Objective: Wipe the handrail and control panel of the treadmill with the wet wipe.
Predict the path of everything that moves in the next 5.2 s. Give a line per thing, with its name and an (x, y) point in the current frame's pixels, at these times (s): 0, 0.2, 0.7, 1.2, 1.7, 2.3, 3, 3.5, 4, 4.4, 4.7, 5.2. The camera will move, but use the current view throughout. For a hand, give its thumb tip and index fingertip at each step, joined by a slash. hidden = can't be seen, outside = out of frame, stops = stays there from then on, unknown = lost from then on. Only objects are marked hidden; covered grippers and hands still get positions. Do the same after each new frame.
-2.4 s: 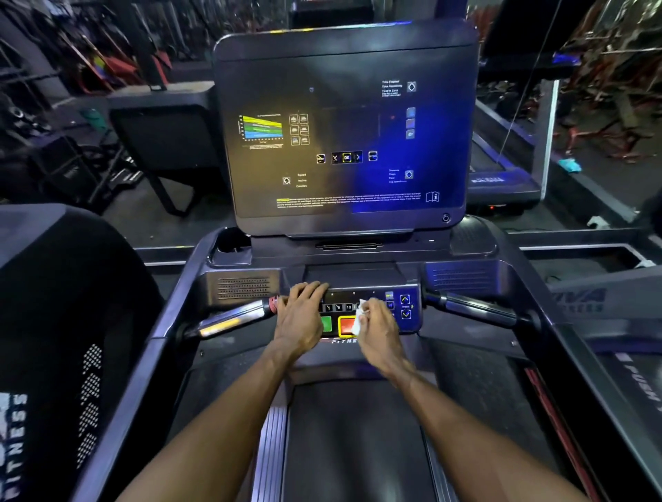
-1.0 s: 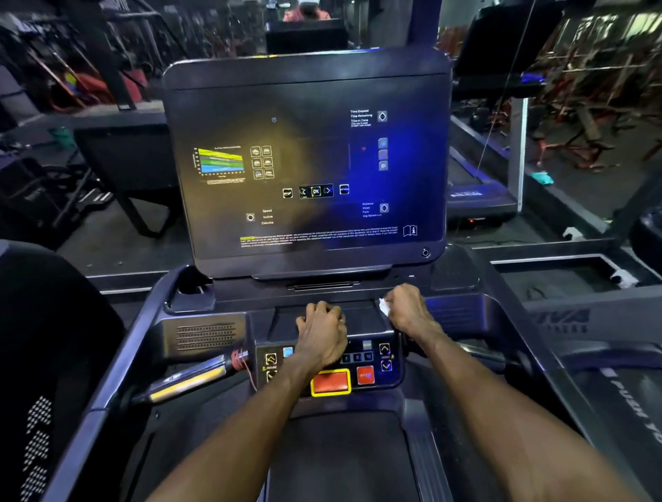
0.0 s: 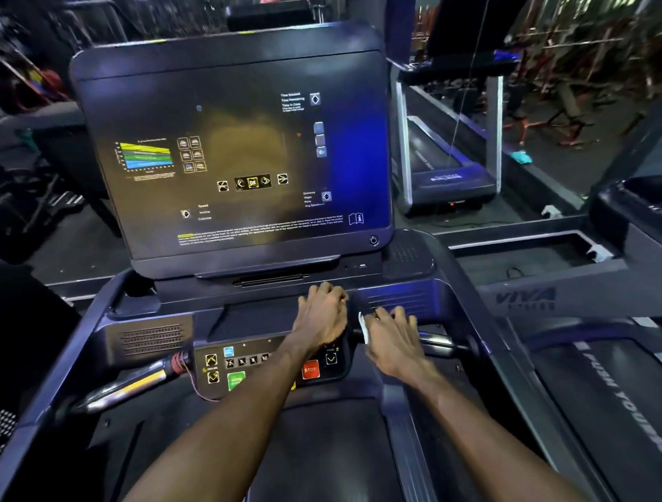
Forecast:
white wet wipe: (364, 328) (368, 328) (378, 329) (419, 336) (428, 342) (436, 347) (439, 356) (380, 349) (403, 330) (388, 326) (435, 335) (401, 289)
left hand: (342, 301)/(344, 298) (344, 303)/(346, 299) (354, 310)/(358, 304) (355, 308)/(356, 305) (358, 305)/(357, 304) (356, 306)/(355, 308) (355, 307)/(354, 307) (355, 308)/(354, 307) (355, 307)/(355, 307) (356, 308)/(354, 306) (357, 307)/(356, 306) (341, 301)/(347, 301)
right hand: (366, 343)/(369, 326) (358, 343)/(353, 320) (382, 329)/(385, 338) (413, 336)/(423, 340) (434, 357)/(444, 334) (445, 366)/(445, 336) (446, 348)/(439, 345) (408, 327)/(369, 322) (404, 331)/(389, 334) (390, 326)/(390, 329) (443, 339)/(444, 340) (398, 292)/(397, 290)

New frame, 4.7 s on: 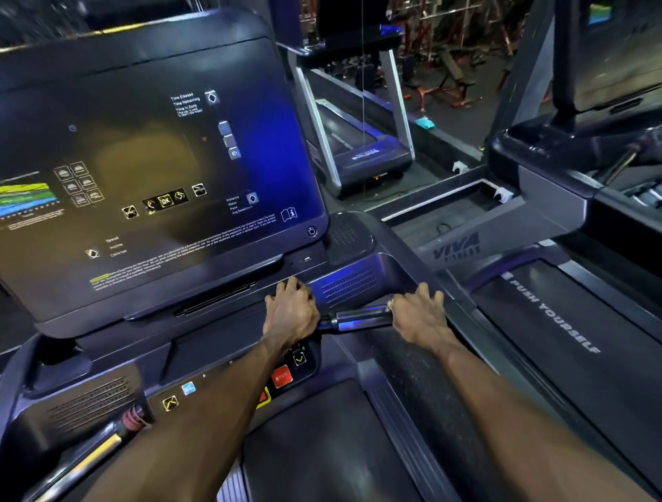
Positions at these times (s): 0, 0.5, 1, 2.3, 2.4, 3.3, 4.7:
white wet wipe: (390, 305) (349, 272) (301, 259) (204, 310) (184, 319) (38, 316) (100, 312)
left hand: (312, 301)/(311, 300) (294, 300)/(300, 298) (248, 305)/(260, 306) (152, 335)/(166, 332) (138, 337)/(152, 334) (26, 354)/(36, 349) (75, 334)/(49, 325)
right hand: (397, 307)/(399, 307) (347, 275)/(346, 274) (303, 271)/(298, 266) (214, 305)/(206, 299) (195, 311)/(189, 307) (48, 326)/(35, 320) (114, 317)/(101, 318)

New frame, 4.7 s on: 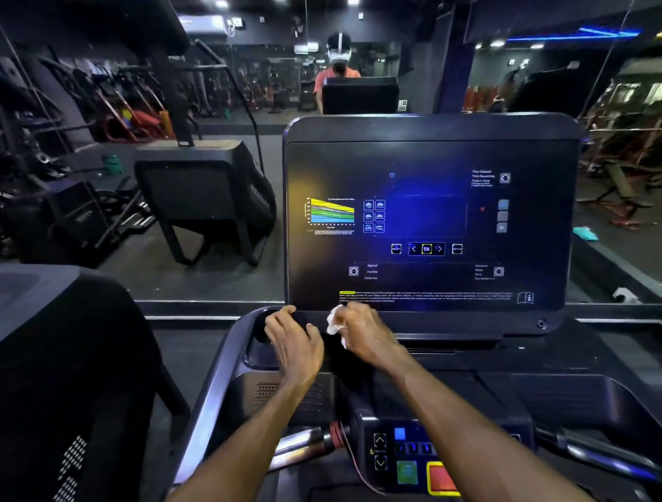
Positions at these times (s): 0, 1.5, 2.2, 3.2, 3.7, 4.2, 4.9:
white wet wipe: (335, 321) (458, 320) (542, 297) (526, 277) (514, 304) (510, 313) (535, 309)
left hand: (309, 330)/(295, 314) (441, 341)/(441, 329) (484, 337)/(481, 332) (450, 322)/(452, 316) (505, 303)/(499, 300) (510, 290)/(506, 298) (565, 321)/(534, 304)
right hand: (343, 330)/(334, 326) (471, 329)/(461, 320) (561, 324)/(543, 308) (539, 294)/(526, 284) (527, 305)/(520, 296) (517, 311)/(509, 312) (547, 310)/(536, 296)

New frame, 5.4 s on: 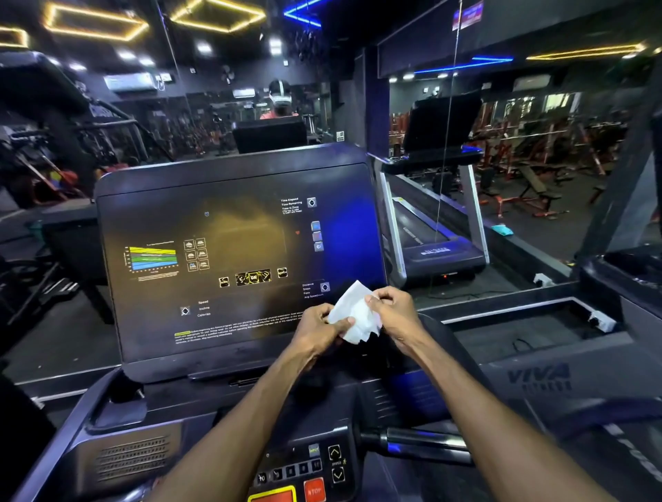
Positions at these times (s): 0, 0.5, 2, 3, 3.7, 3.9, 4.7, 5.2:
white wet wipe: (356, 312) (349, 317) (338, 290) (286, 317) (279, 290) (263, 299) (242, 292) (206, 305)
left hand: (353, 322)/(345, 321) (351, 309)/(352, 318) (288, 324)/(295, 327) (254, 324)/(262, 330) (226, 331)/(224, 323) (219, 333)/(217, 321) (180, 352)/(164, 315) (163, 355)/(143, 321)
right hand: (366, 301)/(368, 302) (353, 328)/(361, 321) (353, 299)/(342, 292) (306, 328)/(287, 321) (291, 300)/(278, 291) (277, 305)/(263, 299) (255, 299)/(242, 292) (218, 314)/(204, 306)

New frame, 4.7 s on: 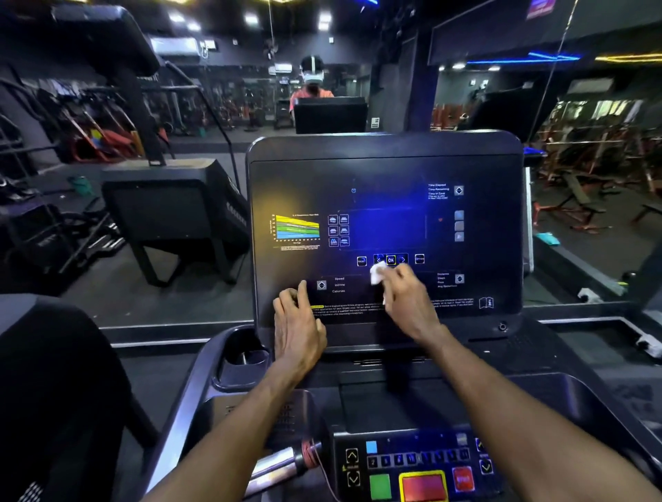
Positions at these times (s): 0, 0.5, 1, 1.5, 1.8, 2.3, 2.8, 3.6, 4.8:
white wet wipe: (379, 273) (344, 282) (310, 308) (309, 264) (276, 290) (264, 289) (255, 277) (276, 213) (319, 229)
left hand: (315, 325)/(300, 286) (298, 325)/(281, 290) (284, 319)/(266, 284) (256, 314)/(251, 278) (243, 322)/(252, 280) (237, 317)/(252, 279) (242, 303)/(253, 280) (256, 283)/(249, 253) (286, 261)/(284, 231)
right hand: (392, 282)/(379, 273) (356, 292)/(342, 283) (323, 312)/(307, 302) (323, 286)/(310, 265) (294, 300)/(282, 288) (281, 301)/(266, 289) (270, 285)/(259, 275) (294, 234)/(275, 208) (343, 248)/(316, 230)

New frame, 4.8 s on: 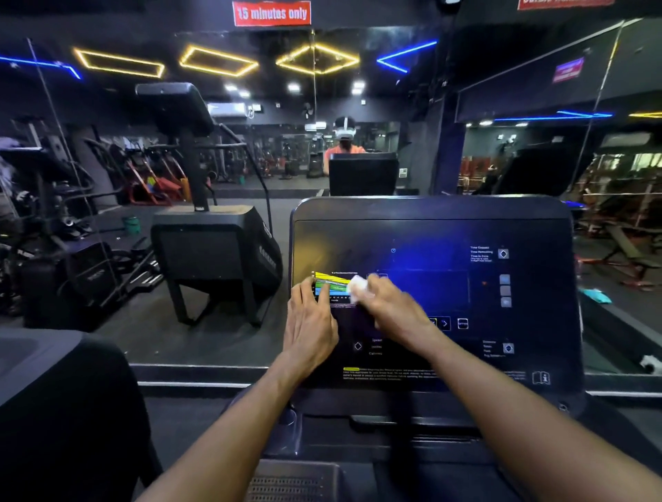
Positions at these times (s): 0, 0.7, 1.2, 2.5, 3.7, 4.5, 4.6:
white wet wipe: (358, 288) (391, 298) (445, 268) (489, 319) (553, 290) (547, 237) (556, 228)
left hand: (324, 319)/(323, 288) (364, 314)/(358, 282) (388, 314)/(379, 280) (454, 323)/(442, 286) (499, 304)/(477, 262) (494, 286)/(471, 238) (494, 285)/(471, 238)
right hand: (381, 308)/(355, 289) (398, 315)/(383, 297) (464, 301)/(439, 271) (508, 332)/(481, 317) (577, 330)/(555, 293) (568, 261)/(544, 236) (573, 256)/(552, 227)

